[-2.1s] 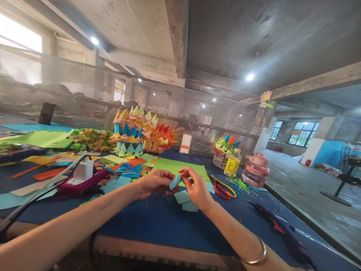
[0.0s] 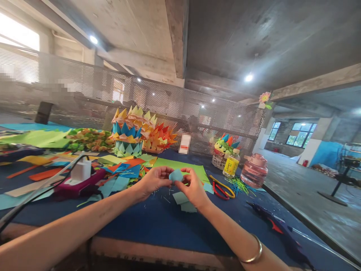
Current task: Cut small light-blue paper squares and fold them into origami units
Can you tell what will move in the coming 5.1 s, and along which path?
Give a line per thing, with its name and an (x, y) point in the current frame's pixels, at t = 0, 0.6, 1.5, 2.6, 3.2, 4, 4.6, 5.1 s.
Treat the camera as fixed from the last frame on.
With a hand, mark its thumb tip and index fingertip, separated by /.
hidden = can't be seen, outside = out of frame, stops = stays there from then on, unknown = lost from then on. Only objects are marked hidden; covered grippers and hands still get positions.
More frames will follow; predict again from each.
left hand: (175, 183)/(177, 174) (176, 182)/(177, 174) (177, 179)/(173, 181) (178, 182)/(175, 184) (174, 174)/(171, 180) (176, 183)/(174, 182) (174, 188)/(177, 182) (177, 182)/(176, 183)
right hand: (176, 182)/(181, 172) (175, 181)/(182, 172) (178, 177)/(179, 173) (179, 177)/(181, 172) (175, 184)/(173, 181) (177, 183)/(176, 184) (175, 185)/(178, 177) (176, 181)/(182, 169)

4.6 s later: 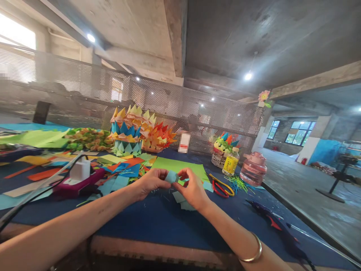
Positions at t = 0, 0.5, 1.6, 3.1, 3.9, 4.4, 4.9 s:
small light-blue origami paper: (171, 177) (175, 174) (176, 173) (176, 185) (174, 185) stops
left hand: (174, 187)/(176, 181) (176, 180)/(175, 182) stops
right hand: (175, 184)/(178, 176) (175, 180)/(182, 168) (179, 178)/(182, 168) (178, 178)/(175, 176) (179, 180)/(171, 180) (178, 182)/(170, 182) (175, 179)/(176, 186)

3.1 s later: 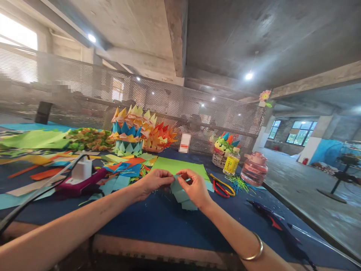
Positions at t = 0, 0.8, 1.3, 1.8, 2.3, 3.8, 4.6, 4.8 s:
small light-blue origami paper: (177, 184) (175, 185) (174, 187) (174, 187) (176, 185) (174, 175) stops
right hand: (179, 178)/(176, 176) (180, 180)/(172, 180) (179, 182)/(170, 182) (176, 179)/(177, 186) (178, 180)/(179, 185) (174, 182)/(174, 181) (177, 180)/(179, 175) (176, 180)/(181, 169)

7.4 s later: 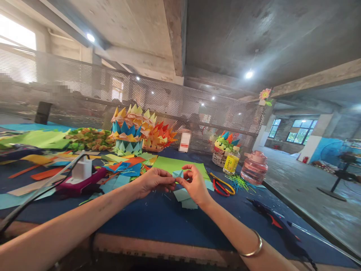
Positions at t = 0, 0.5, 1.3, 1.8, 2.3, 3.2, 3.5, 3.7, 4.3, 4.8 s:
right hand: (177, 177)/(182, 169) (175, 179)/(178, 184) (176, 177)/(177, 179) (179, 175)/(181, 168) (179, 178)/(181, 174) (177, 178)/(177, 177) (178, 178)/(174, 178) (178, 178)/(173, 178) (179, 177)/(175, 176) (177, 178)/(180, 170)

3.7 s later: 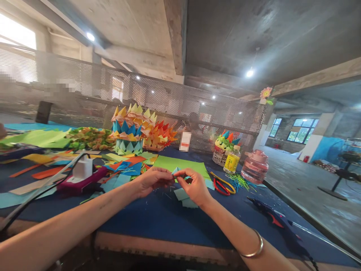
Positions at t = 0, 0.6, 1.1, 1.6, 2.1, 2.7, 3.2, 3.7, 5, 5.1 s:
right hand: (178, 177)/(174, 177) (179, 176)/(175, 175) (177, 177)/(180, 169) (181, 174)/(180, 171) (179, 176)/(177, 177) (178, 177)/(176, 174) (177, 179)/(177, 178) stops

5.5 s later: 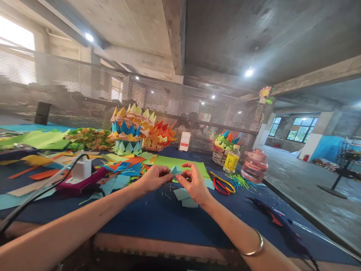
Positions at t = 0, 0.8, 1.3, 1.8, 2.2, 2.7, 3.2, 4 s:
right hand: (178, 175)/(182, 168) (179, 176)/(181, 168) (178, 177)/(181, 169) (180, 175)/(181, 175) (176, 178)/(175, 178) (177, 179)/(176, 179) (178, 177)/(176, 175) (178, 178)/(175, 178)

